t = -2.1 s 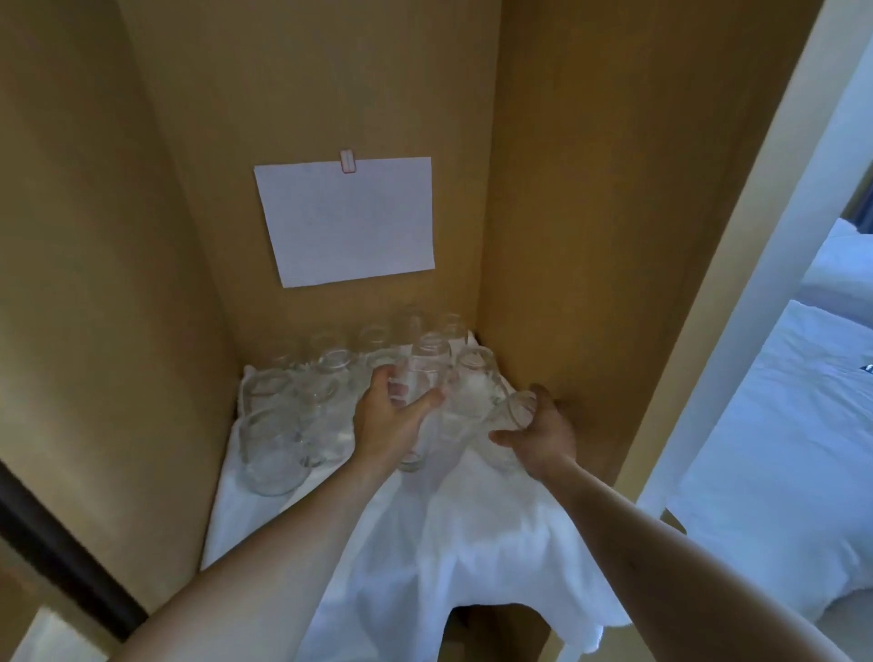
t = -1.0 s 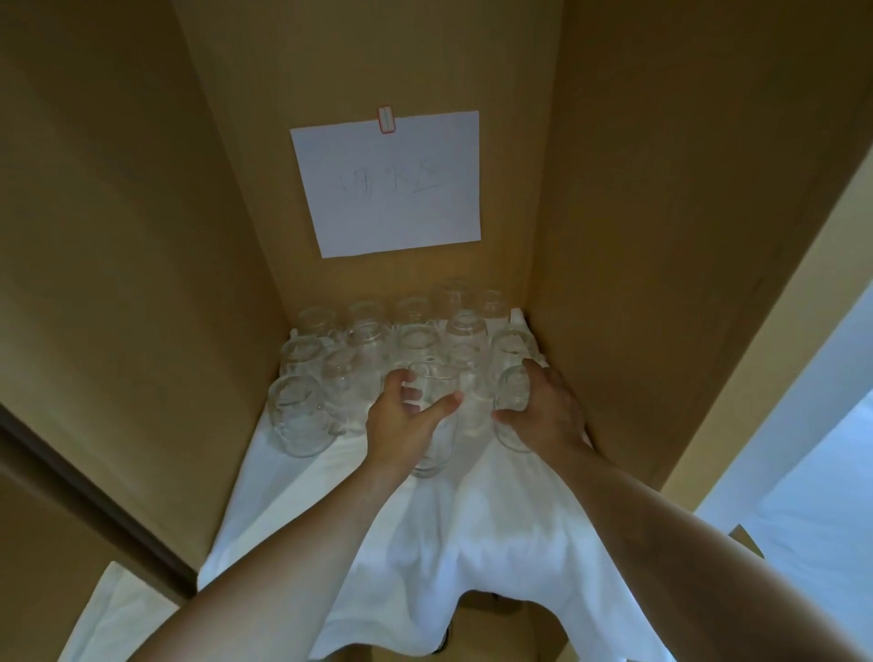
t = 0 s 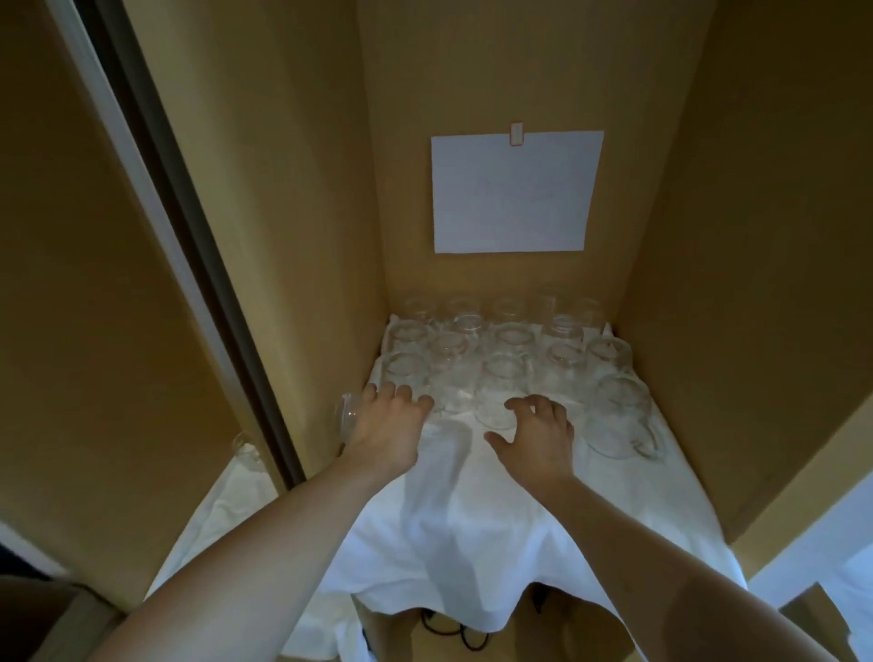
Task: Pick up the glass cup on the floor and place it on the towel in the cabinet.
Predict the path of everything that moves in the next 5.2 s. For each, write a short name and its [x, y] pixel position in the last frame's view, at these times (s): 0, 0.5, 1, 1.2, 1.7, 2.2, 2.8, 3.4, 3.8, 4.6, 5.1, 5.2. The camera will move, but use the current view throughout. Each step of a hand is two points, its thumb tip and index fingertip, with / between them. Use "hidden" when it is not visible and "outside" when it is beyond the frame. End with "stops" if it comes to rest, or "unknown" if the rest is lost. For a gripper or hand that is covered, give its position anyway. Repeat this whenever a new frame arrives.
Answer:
tall clear glass tumbler: [357, 415] [384, 408] [389, 409] [392, 409] [392, 409] [392, 409] [392, 409] [392, 409] [392, 409] [392, 409] hidden hidden
left hand: [402, 443]/[418, 404] [405, 446]/[413, 421] [411, 448]/[403, 361] [418, 447]/[418, 374] [415, 439]/[416, 367] [437, 430]/[420, 363] [427, 486]/[399, 418] [257, 624]/[232, 537] outside/[54, 605] [48, 552]/[19, 500] [127, 497]/[107, 459] [135, 491]/[117, 457]
right hand: [489, 430]/[508, 402] [481, 456]/[502, 430] [468, 451]/[488, 426] [462, 448]/[481, 423] [456, 439]/[475, 410] [459, 444]/[475, 410] [439, 485]/[453, 439] [285, 615]/[318, 539] outside/[179, 598] [96, 574]/[138, 506] [163, 513]/[198, 469] [168, 508]/[204, 468]

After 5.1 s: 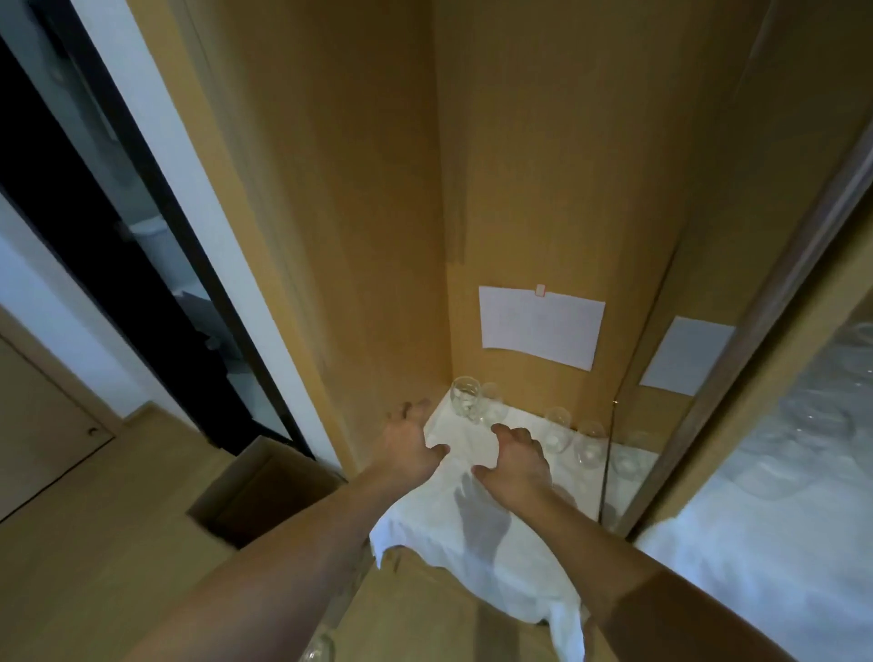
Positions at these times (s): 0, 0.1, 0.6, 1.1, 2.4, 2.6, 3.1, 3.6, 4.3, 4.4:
dimpled glass mug with handle: [467, 397] [467, 397] [467, 397] [467, 397] [464, 396] [465, 391] [466, 347] [455, 288] [361, 205] [335, 212]
tall clear glass tumbler: [491, 404] [491, 404] [491, 404] [491, 404] [501, 416] [507, 411] [520, 377] [528, 332] [509, 261] [499, 268]
left hand: [448, 442]/[425, 397] [449, 436]/[428, 396] [456, 407]/[442, 380] [457, 402]/[439, 386] [474, 410]/[461, 389] [474, 407]/[460, 385] [478, 370]/[464, 340] [473, 320]/[435, 274] [394, 243]/[323, 160] [365, 253]/[295, 159]
right hand: [471, 465]/[493, 428] [471, 460]/[493, 426] [468, 427]/[495, 410] [476, 412]/[501, 406] [483, 418]/[504, 406] [487, 415]/[508, 400] [497, 381]/[522, 367] [498, 344]/[537, 323] [452, 286]/[526, 250] [433, 295]/[516, 257]

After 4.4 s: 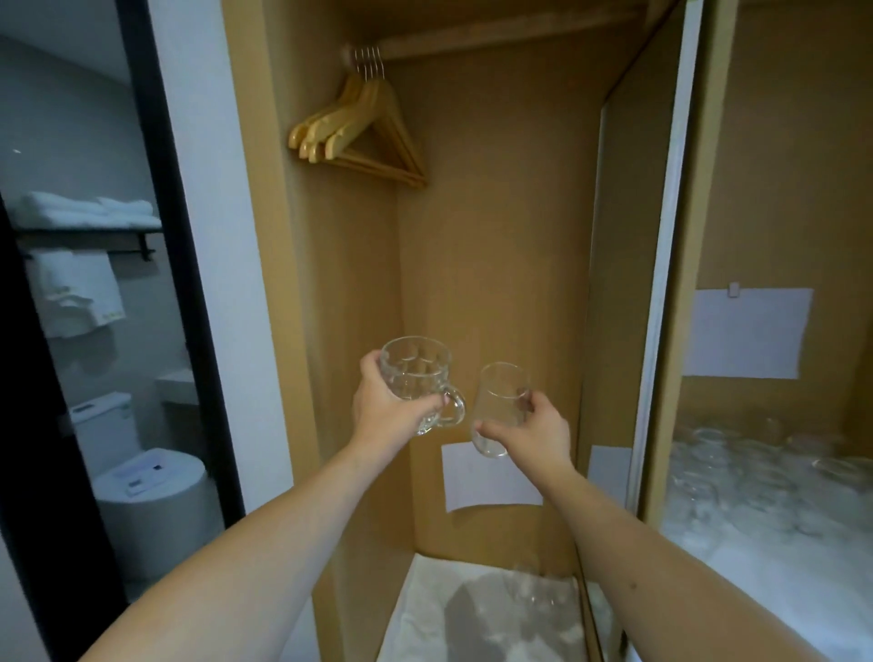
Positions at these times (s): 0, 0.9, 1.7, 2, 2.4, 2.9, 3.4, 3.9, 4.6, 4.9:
dimpled glass mug with handle: [416, 381] [568, 516] outside outside [850, 595] [807, 537] [807, 538] [772, 552] [755, 536] [751, 536]
tall clear glass tumbler: [499, 408] [713, 588] outside outside outside outside outside outside [834, 522] [816, 520]
left hand: [448, 400]/[395, 355] [626, 570]/[535, 455] outside/[853, 550] outside/[822, 563] outside/[791, 546] [856, 565]/[773, 497] [844, 585]/[774, 501] [776, 557]/[770, 508] [755, 528]/[754, 501] [749, 543]/[747, 503]
right hand: [477, 424]/[511, 400] [658, 588]/[725, 562] outside outside outside outside outside outside/[864, 521] [818, 539]/[789, 485] [799, 534]/[769, 484]

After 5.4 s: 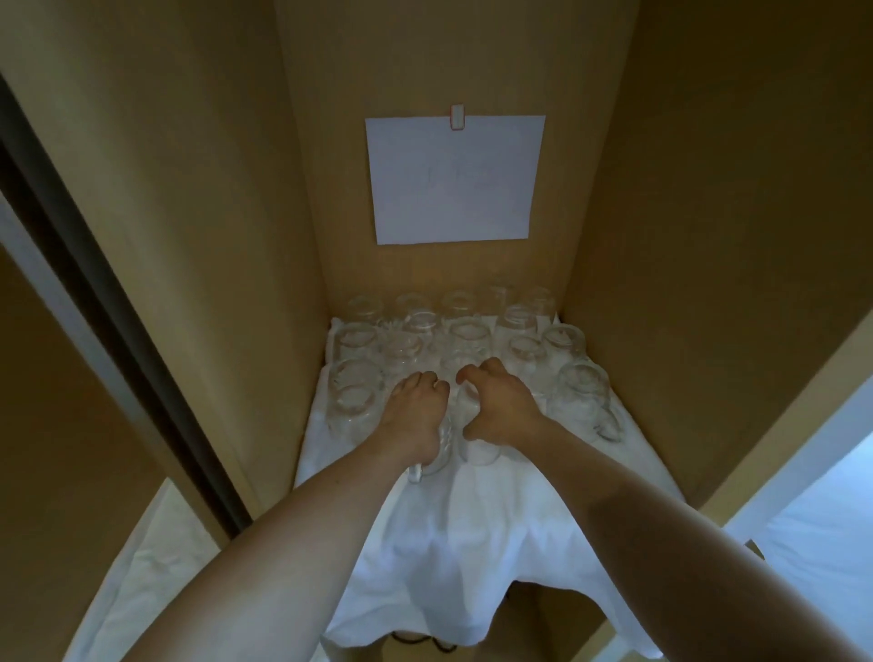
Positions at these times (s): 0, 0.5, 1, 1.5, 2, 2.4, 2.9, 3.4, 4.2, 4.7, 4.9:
dimpled glass mug with handle: [428, 440] [413, 430] stops
left hand: [426, 442]/[440, 394] [440, 432]/[440, 371] [457, 431]/[455, 366] [543, 504]/[536, 401] outside/[484, 559] outside/[340, 591] outside/[70, 594] outside [161, 484]/[160, 445] [224, 472]/[218, 445] [237, 480]/[229, 456]
right hand: [466, 436]/[457, 378] [459, 442]/[478, 359] [473, 478]/[510, 389] [564, 577]/[612, 447] outside/[595, 601] outside/[453, 629] outside/[163, 642] outside/[64, 586] [177, 502]/[219, 472] [248, 487]/[282, 470] [269, 488]/[299, 465]

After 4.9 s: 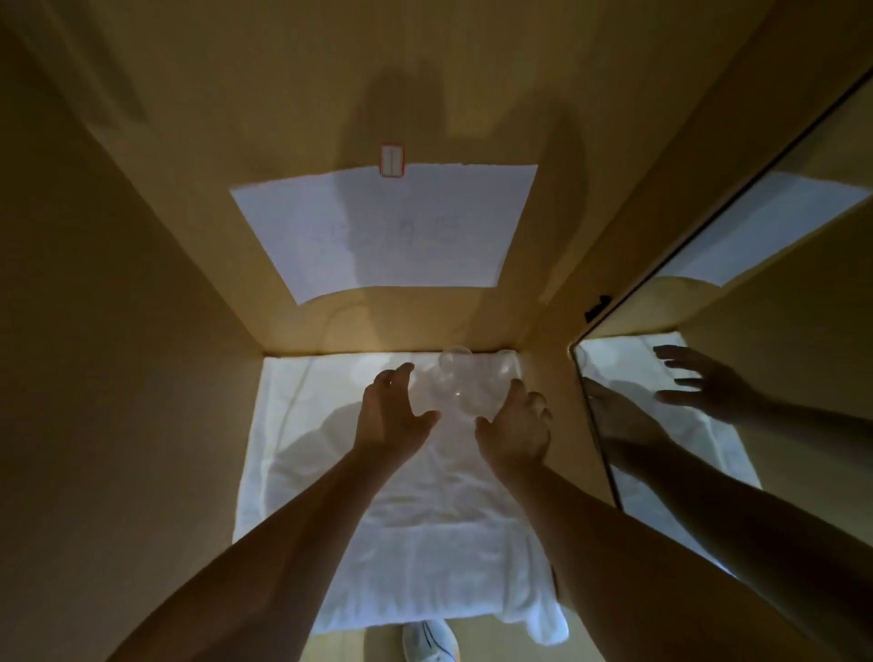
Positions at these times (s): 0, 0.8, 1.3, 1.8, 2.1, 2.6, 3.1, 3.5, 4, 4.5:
tall clear glass tumbler: [456, 373] [460, 380] [437, 393] [393, 385] [341, 384] hidden hidden hidden hidden hidden
tall clear glass tumbler: [505, 373] [504, 382] [489, 396] [469, 388] [465, 385] hidden hidden hidden hidden hidden
left hand: [438, 408]/[405, 362] [466, 399]/[445, 355] [455, 414]/[426, 379] [417, 425]/[382, 367] [398, 499]/[316, 363] unknown
right hand: [482, 417]/[519, 382] [490, 405]/[498, 360] [481, 416]/[496, 378] [446, 423]/[476, 379] [440, 459]/[490, 372] unknown

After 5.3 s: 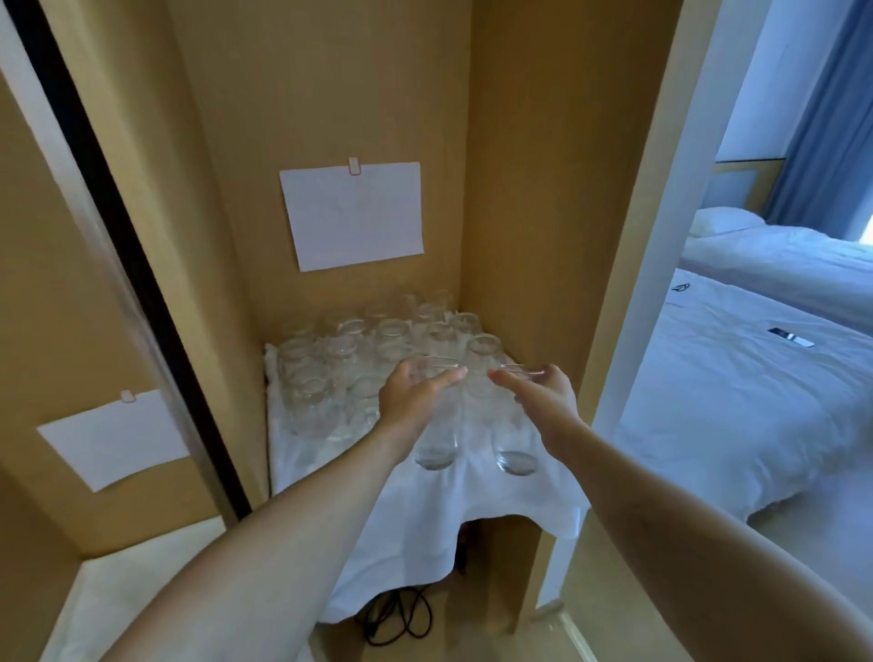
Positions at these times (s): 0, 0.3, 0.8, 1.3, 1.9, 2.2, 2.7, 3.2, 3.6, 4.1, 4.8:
tall clear glass tumbler: [435, 412] [442, 404] [458, 406] [453, 414] [447, 413] [447, 412] [446, 413] [447, 412] [481, 408] [504, 399] [497, 390]
tall clear glass tumbler: [516, 420] [508, 398] [506, 393] [503, 397] [495, 378] [465, 373] stops
left hand: [465, 363]/[434, 360] [471, 380]/[438, 363] [479, 386]/[444, 373] [476, 412]/[436, 387] [473, 416]/[431, 388] [474, 417]/[431, 388] [474, 418]/[431, 390] [475, 414]/[434, 387] [503, 395]/[456, 379] [491, 422]/[450, 405] [455, 407]/[441, 385]
right hand: [489, 371]/[517, 372] [484, 367]/[516, 362] [479, 388]/[507, 361] [485, 416]/[512, 379] [497, 406]/[491, 358] [478, 398]/[462, 352] [460, 403]/[438, 341] [486, 426]/[489, 419] [494, 440]/[487, 411] [516, 413]/[513, 372] [497, 394]/[481, 347]

